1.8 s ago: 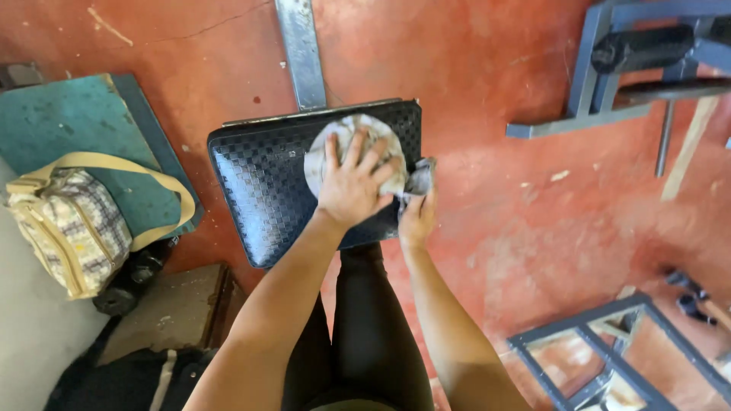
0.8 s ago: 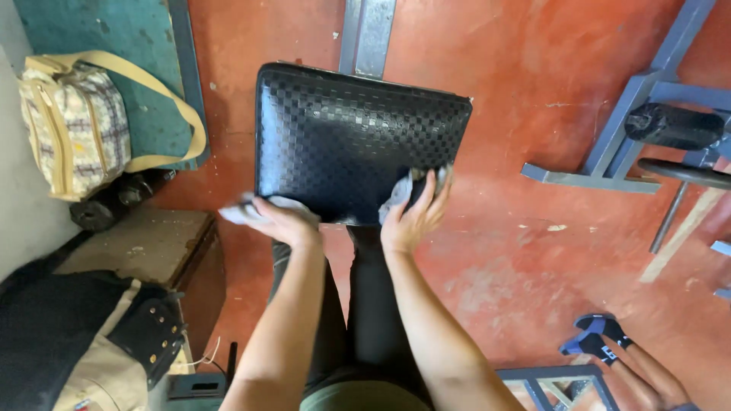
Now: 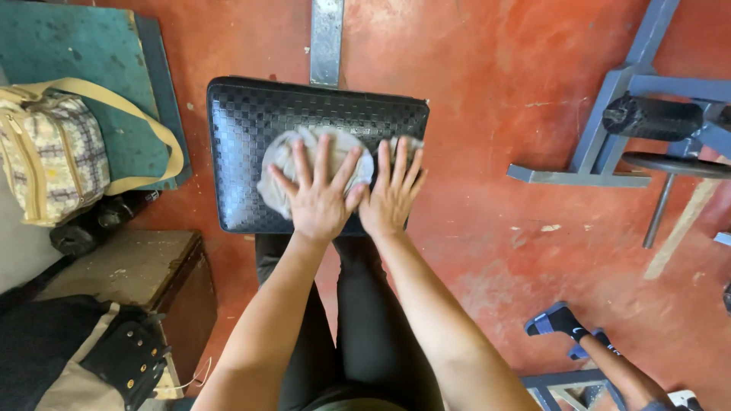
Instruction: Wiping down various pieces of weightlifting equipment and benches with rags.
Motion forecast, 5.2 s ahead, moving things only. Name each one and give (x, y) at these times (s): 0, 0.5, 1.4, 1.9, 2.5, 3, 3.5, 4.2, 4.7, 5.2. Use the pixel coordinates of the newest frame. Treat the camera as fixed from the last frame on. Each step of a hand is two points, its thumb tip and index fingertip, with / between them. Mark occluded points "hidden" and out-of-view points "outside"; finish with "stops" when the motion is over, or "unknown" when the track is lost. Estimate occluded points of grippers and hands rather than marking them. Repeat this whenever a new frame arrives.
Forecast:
light grey-white rag: (314, 166) (312, 138) (242, 90) (220, 194) (212, 84) (248, 46) outside (314, 25) (313, 33) outside
dark grey and black rag: (402, 155) (399, 131) (372, 120) (338, 113) (333, 109) (348, 84) (369, 75) (357, 70) (354, 77) (357, 67)
left hand: (363, 184)/(360, 150) (370, 168)/(360, 133) (294, 73)/(279, 66) (241, 199)/(202, 176) (213, 58)/(211, 72) (281, 66)/(266, 30) (362, 27)/outside (344, 40)/(296, 51) (329, 61)/(292, 34) outside
right hand: (360, 182)/(381, 143) (362, 161)/(375, 127) (351, 110)/(364, 78) (310, 97)/(334, 66) (303, 96)/(321, 70) (331, 52)/(340, 50) (348, 42)/(361, 35) (339, 41)/(350, 39) (337, 49)/(348, 43) (343, 40)/(358, 40)

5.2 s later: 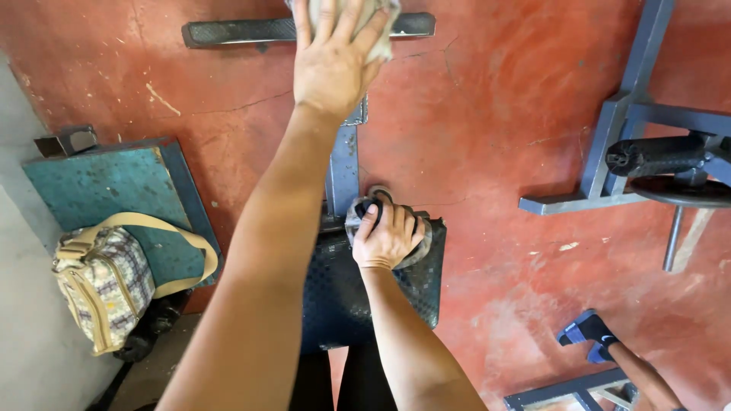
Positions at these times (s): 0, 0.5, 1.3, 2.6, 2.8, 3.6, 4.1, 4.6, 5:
light grey-white rag: (354, 21) (343, 123) (336, 16) (330, 245) (328, 247) (327, 240) (347, 318) (289, 242) (279, 323)
dark grey and black rag: (386, 224) (398, 192) (364, 113) (406, 236) (398, 226) (431, 234) (431, 299) (371, 277) (341, 276)
left hand: (379, 56)/(386, 3) (373, 176)/(372, 149) (390, 22)/outside (371, 266)/(367, 250) (370, 242)/(355, 233) (363, 234)/(340, 223) (372, 342)/(388, 326) (305, 236)/(283, 221) (295, 328)/(260, 323)
right hand: (371, 206)/(382, 195) (424, 175)/(402, 172) (342, 159)/(334, 121) (380, 253)/(383, 228) (373, 227)/(382, 211) (421, 228)/(448, 214) (430, 280)/(438, 274) (355, 292)/(345, 268) (315, 306)/(306, 277)

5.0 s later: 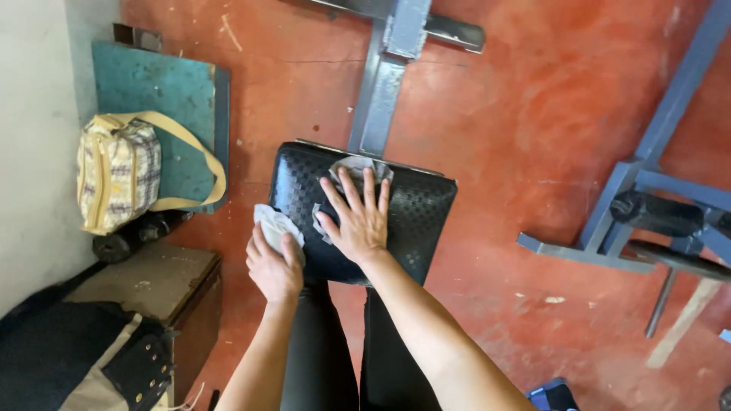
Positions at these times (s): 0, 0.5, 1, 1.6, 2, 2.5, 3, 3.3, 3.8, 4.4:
light grey-white rag: (276, 228) (281, 193) (284, 166) (246, 249) (283, 235) (382, 191) (365, 247) (295, 222) (288, 186) outside
dark grey and black rag: (352, 192) (341, 189) (336, 200) (271, 176) (394, 185) (437, 185) (420, 265) (369, 188) (326, 165) (326, 154)
left hand: (290, 237)/(258, 223) (275, 189)/(281, 198) (280, 162)/(283, 151) (289, 264)/(267, 240) (323, 257)/(310, 230) (420, 223)/(424, 192) (388, 277)/(399, 257) (338, 239)/(317, 208) (293, 196)/(281, 182) outside
right hand: (318, 214)/(321, 179) (315, 208)/(320, 176) (319, 206)/(321, 177) (245, 205)/(245, 177) (380, 167)/(396, 167) (434, 161)/(438, 158) (439, 257)/(424, 261) (354, 188)/(359, 161) (305, 149)/(321, 134) (323, 128)/(333, 130)

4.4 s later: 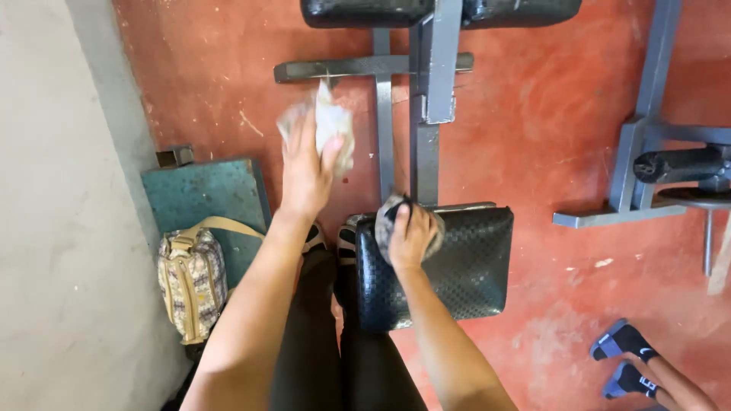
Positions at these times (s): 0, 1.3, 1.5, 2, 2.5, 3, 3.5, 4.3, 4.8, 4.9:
light grey-white rag: (322, 128) (383, 84) (383, 78) (378, 149) (367, 125) (343, 70) outside outside outside outside
dark grey and black rag: (407, 226) (428, 103) (375, 144) (388, 172) (360, 123) (430, 41) (431, 33) outside outside outside
left hand: (342, 139)/(314, 105) (375, 96)/(379, 77) (378, 84)/(374, 75) (377, 166)/(385, 162) (323, 129)/(333, 117) (329, 88)/(342, 56) outside outside outside outside
right hand: (400, 207)/(403, 202) (401, 116)/(412, 95) (366, 150)/(356, 136) (402, 168)/(399, 176) (361, 119)/(370, 110) (415, 60)/(446, 31) (429, 35)/(440, 25) outside outside outside

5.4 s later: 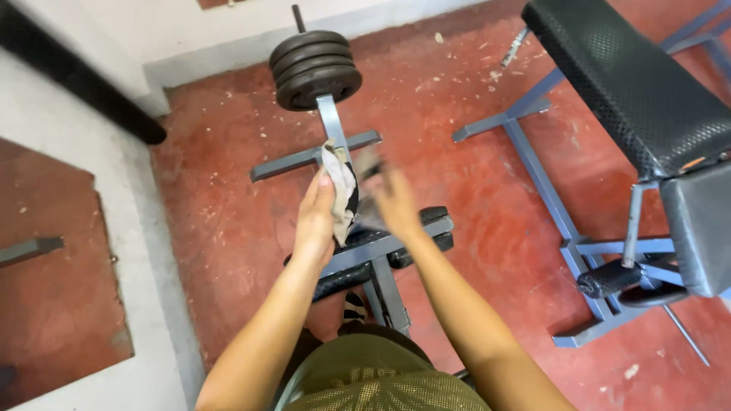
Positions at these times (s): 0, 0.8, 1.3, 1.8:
light grey-white rag: (339, 192) (379, 193) (359, 195) (320, 230)
dark grey and black rag: (370, 185) (429, 222) (399, 201) (359, 201)
left hand: (326, 173)/(332, 161) (390, 202)/(398, 184) (374, 181)/(369, 185) (296, 216)/(311, 214)
right hand: (370, 187)/(369, 184) (436, 220)/(425, 218) (417, 189)/(412, 184) (358, 197)/(373, 188)

